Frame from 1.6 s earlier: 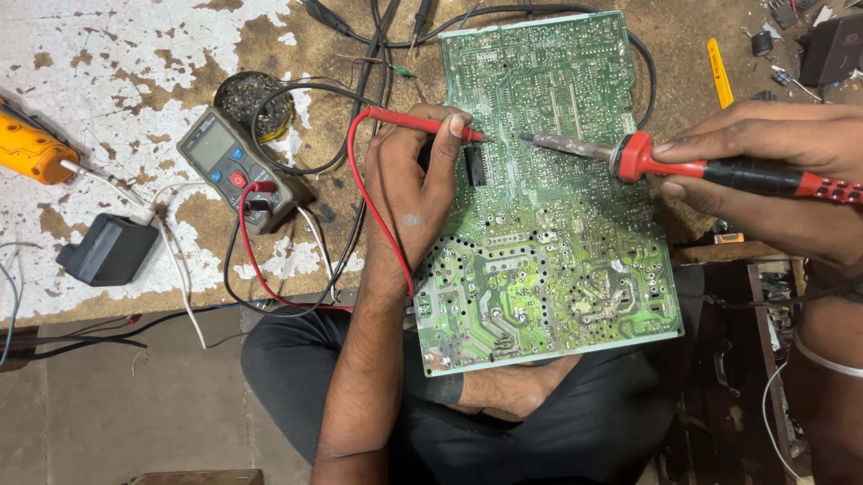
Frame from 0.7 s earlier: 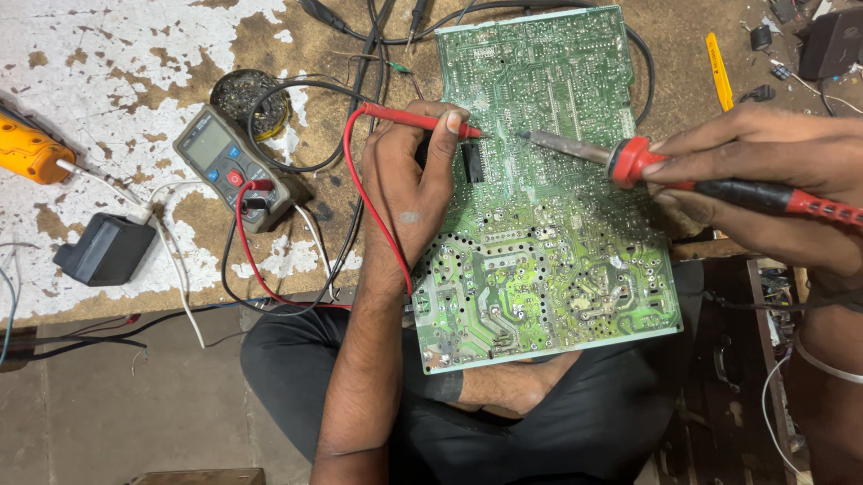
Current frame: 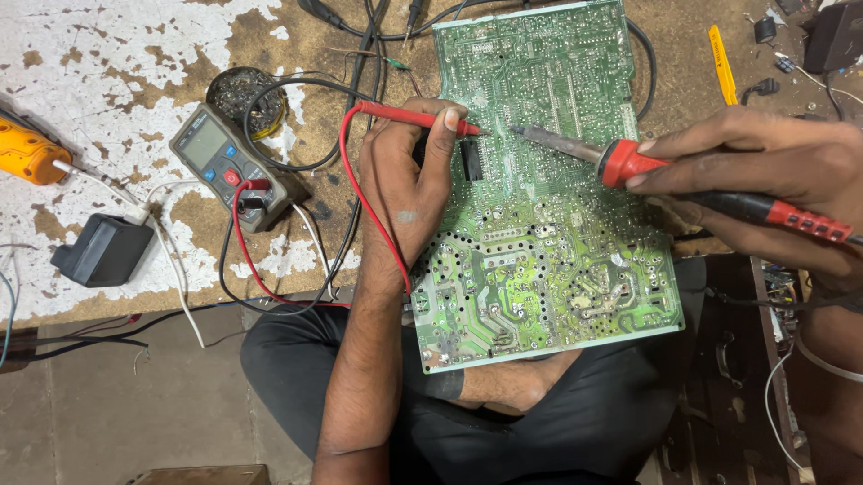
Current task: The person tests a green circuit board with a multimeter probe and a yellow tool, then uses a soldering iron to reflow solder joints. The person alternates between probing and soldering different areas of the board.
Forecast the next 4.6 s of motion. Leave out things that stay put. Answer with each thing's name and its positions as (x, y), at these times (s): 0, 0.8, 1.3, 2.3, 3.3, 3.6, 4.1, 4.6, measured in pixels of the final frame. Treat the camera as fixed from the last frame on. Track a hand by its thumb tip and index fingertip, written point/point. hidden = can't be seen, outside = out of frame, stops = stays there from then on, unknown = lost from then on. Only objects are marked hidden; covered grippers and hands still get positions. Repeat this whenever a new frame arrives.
red and black soldering iron: (678, 183) (674, 186) (683, 171) (681, 172) outside outside hidden hidden
yellow tweezers: (723, 66) (723, 66) (723, 66) (723, 66) (723, 66) (723, 66) (713, 30) (593, 56)
right hand: (676, 213)/(641, 186) (668, 217)/(643, 187) (655, 199)/(645, 162) (653, 194)/(645, 161) outside outside (726, 45)/(736, 39) (588, 52)/(592, 37)

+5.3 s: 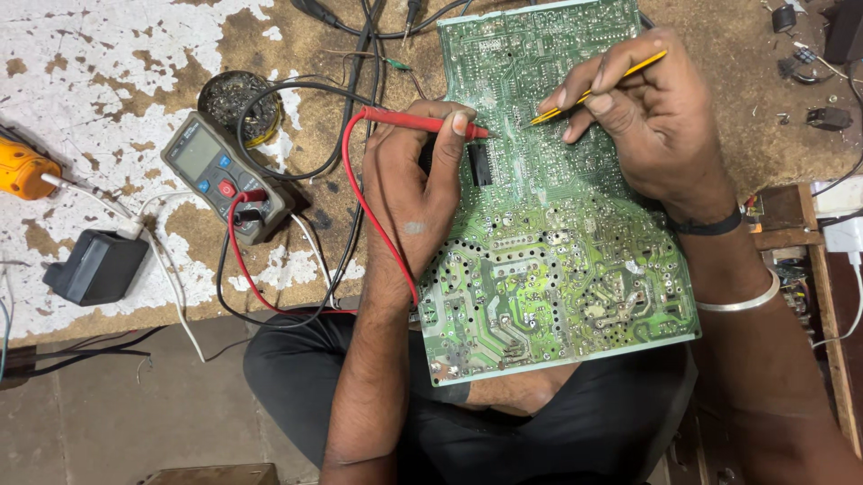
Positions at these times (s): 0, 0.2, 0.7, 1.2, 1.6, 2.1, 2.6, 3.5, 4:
yellow tweezers: (596, 90) (594, 101) (600, 102) (580, 69) (576, 73) (573, 75) (581, 77) (583, 69) (589, 68)
right hand: (592, 97)/(608, 78) (585, 110)/(598, 95) (569, 122)/(600, 96) (553, 109)/(577, 55) (551, 106)/(565, 65) (552, 100)/(569, 61) (554, 103)/(572, 65) (562, 96)/(583, 53) (563, 97)/(586, 53)

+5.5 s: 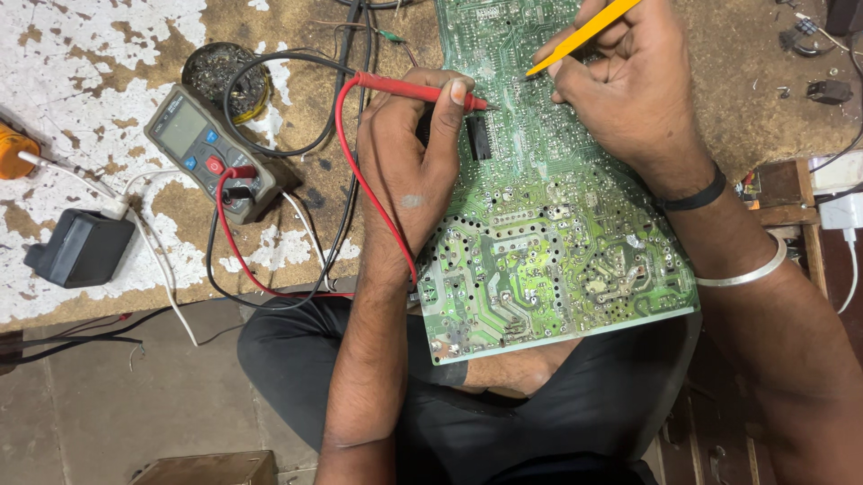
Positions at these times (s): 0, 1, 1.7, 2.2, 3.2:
right hand: (565, 57)/(584, 19) (562, 58)/(581, 13) (582, 16)/(578, 11) (590, 17)/(584, 16) (572, 27)/(581, 30)

